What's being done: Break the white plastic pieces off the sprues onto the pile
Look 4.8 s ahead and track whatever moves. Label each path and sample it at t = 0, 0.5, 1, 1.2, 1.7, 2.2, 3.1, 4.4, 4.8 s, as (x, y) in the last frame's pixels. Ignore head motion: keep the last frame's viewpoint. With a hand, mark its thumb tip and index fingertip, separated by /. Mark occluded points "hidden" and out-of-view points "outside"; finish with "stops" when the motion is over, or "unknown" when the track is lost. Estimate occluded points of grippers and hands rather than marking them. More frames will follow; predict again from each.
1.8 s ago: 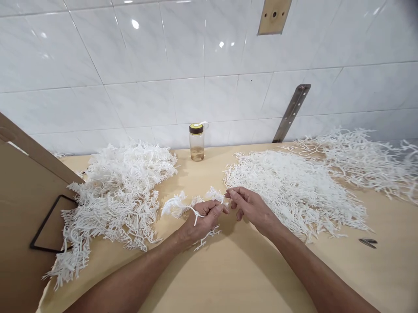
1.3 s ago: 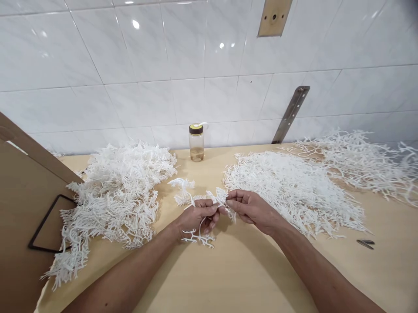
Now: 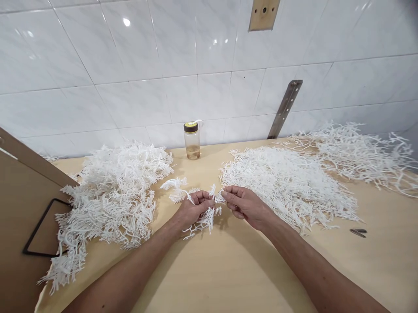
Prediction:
left hand: (218, 201)/(214, 202) (213, 195)/(209, 205) (210, 196)/(208, 193) (212, 196)/(211, 196) (213, 195)/(208, 206) (216, 200)/(213, 207) (207, 192)/(206, 199) stops
right hand: (221, 194)/(223, 197) (221, 192)/(223, 198) (220, 196)/(221, 202) (219, 196)/(220, 203) (221, 195)/(222, 201) (221, 192)/(222, 199) (215, 209)/(216, 214) (217, 200)/(216, 204) (217, 201)/(216, 205)

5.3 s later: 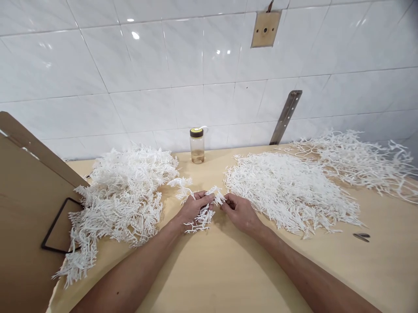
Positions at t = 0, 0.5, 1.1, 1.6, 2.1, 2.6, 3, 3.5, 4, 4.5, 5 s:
left hand: (216, 194)/(212, 206) (216, 197)/(212, 207) (216, 197)/(213, 205) (215, 197)/(213, 204) (214, 194)/(210, 205) (214, 194)/(211, 206) (214, 194)/(211, 205) (215, 195)/(214, 197) (215, 195)/(213, 204) (215, 197)/(218, 196) (215, 196)/(217, 196)

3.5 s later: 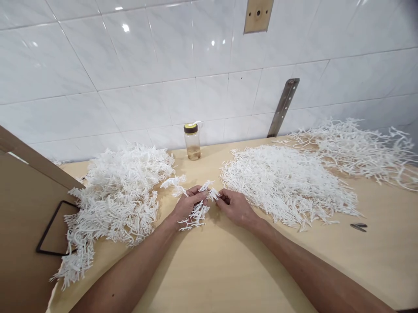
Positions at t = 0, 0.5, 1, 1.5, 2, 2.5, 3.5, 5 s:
right hand: (218, 199)/(218, 204) (218, 199)/(216, 204) (218, 199)/(216, 204) (218, 199)/(215, 202) (218, 199)/(219, 204) (219, 199)/(219, 204) (220, 199)/(219, 202) (222, 189)/(222, 197)

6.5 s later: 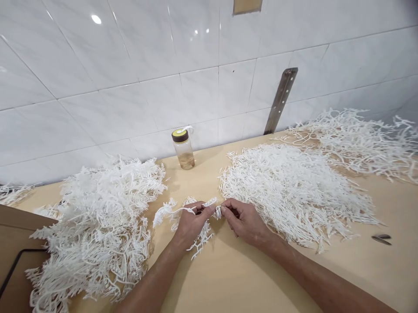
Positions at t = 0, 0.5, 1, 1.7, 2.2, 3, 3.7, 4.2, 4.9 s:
left hand: (217, 206)/(214, 215) (220, 205)/(212, 218) (212, 203)/(203, 218) (216, 205)/(212, 217) (217, 208)/(216, 215) (218, 210)/(212, 221) stops
right hand: (222, 209)/(223, 217) (224, 206)/(224, 213) (229, 200)/(230, 204) (220, 209)/(218, 212) (223, 208)/(220, 210) (228, 203)/(227, 209) (220, 211)/(217, 213) (221, 211)/(220, 214) (227, 205)/(228, 208)

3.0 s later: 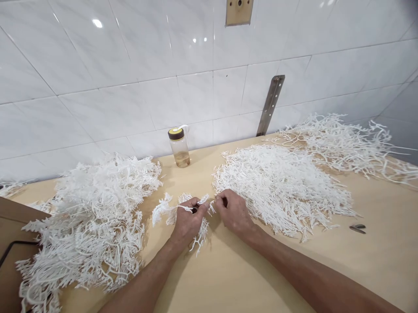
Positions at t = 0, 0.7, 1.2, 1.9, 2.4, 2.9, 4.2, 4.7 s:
left hand: (210, 202)/(205, 213) (207, 198)/(204, 210) (209, 199)/(207, 210) (208, 199)/(204, 210) (208, 199)/(206, 208) (210, 201)/(210, 203) (209, 200)/(208, 205) (209, 201)/(208, 208)
right hand: (220, 197)/(219, 203) (211, 204)/(209, 205) (213, 203)/(212, 207) (219, 198)/(220, 201) (210, 205)/(208, 206) (211, 202)/(211, 208) (217, 202)/(213, 198) (214, 204)/(213, 207)

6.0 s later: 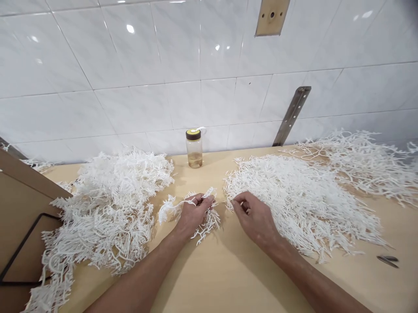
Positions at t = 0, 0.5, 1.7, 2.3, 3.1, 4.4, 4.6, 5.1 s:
left hand: (218, 197)/(212, 208) (224, 205)/(220, 213) (219, 199)/(214, 208) (230, 211)/(225, 216) (221, 202)/(222, 205) (225, 207)/(218, 212) (223, 205)/(220, 210) (224, 206)/(221, 206)
right hand: (235, 202)/(235, 204) (222, 211)/(219, 212) (225, 213)/(223, 216) (234, 202)/(232, 194) (234, 200)/(235, 205) (231, 204)/(232, 206) (231, 204)/(232, 205) (230, 208)/(231, 207)

